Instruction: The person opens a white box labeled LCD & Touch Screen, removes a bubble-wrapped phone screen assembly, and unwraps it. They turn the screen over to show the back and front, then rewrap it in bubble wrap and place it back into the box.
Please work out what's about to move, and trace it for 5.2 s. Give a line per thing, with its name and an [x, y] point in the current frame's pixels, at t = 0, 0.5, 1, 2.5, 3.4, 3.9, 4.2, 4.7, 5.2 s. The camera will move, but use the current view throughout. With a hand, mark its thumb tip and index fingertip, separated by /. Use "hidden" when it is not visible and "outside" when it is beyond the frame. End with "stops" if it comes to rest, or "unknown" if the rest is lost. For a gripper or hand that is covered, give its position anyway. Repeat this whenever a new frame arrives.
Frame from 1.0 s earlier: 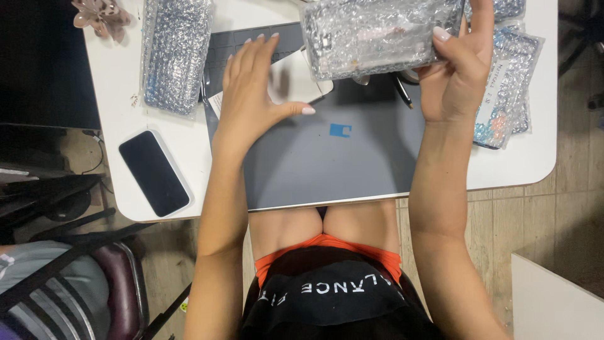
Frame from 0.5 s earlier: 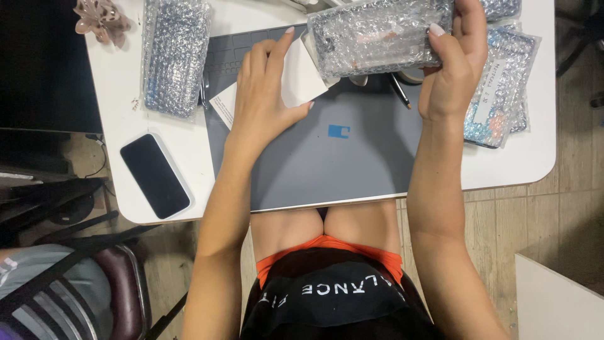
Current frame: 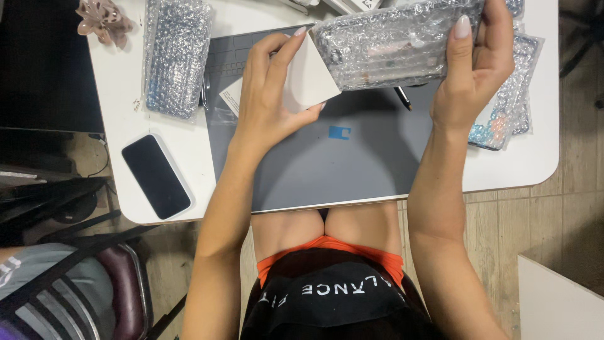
white cardboard screen box: [280, 83] [291, 90] [295, 107] [281, 92] [293, 89] [296, 94] [300, 93] [287, 94] [277, 111]
bubble-wrapped phone screen assembly: [396, 43] [414, 51] [401, 58] [375, 164] [350, 138] [342, 140] [346, 145] [372, 149] [421, 78]
left hand: [318, 101]/[299, 35] [330, 108]/[322, 52] [332, 121]/[317, 47] [316, 107]/[330, 69] [319, 102]/[286, 35] [322, 108]/[280, 30] [325, 123]/[287, 34] [333, 105]/[288, 43] [336, 127]/[324, 62]
right hand: [465, 22]/outside [486, 23]/outside [460, 31]/outside [358, 137]/[336, 103] [342, 108]/[340, 96] [347, 112]/[323, 104] [353, 120]/[325, 116] [370, 112]/[358, 98] [492, 36]/[500, 10]

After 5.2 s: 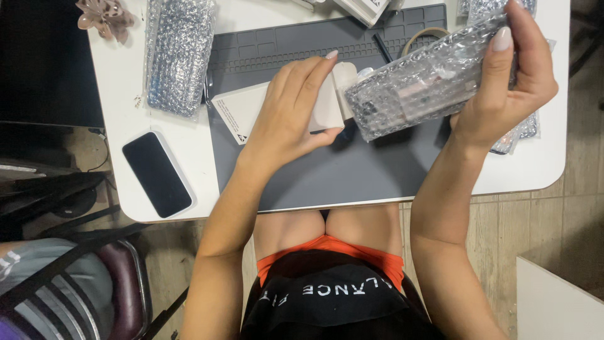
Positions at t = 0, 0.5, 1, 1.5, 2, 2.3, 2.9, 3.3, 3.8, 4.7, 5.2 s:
white cardboard screen box: [281, 109] [297, 122] [300, 118] [307, 116] [313, 105] [319, 114] [340, 135] [344, 147] [346, 148] [360, 142] [339, 122]
bubble-wrapped phone screen assembly: [429, 77] [422, 78] [350, 91] hidden hidden hidden hidden hidden hidden hidden hidden
left hand: [341, 126]/[331, 59] [354, 142]/[349, 71] [360, 126]/[331, 57] [361, 124]/[317, 66] [352, 126]/[307, 55] [356, 140]/[314, 73] [374, 174]/[355, 90] [378, 187]/[373, 105] [378, 191]/[379, 105] [380, 182]/[370, 103] [342, 147]/[333, 72]
right hand: [505, 35]/[514, 8] [494, 34]/[504, 9] [398, 74]/[410, 55] [337, 124]/[327, 101] [358, 106]/[353, 83] [354, 125]/[355, 79] [374, 139]/[352, 123] [375, 122]/[374, 140] [332, 133]/[343, 78] [363, 112]/[335, 84] [372, 100]/[335, 57]

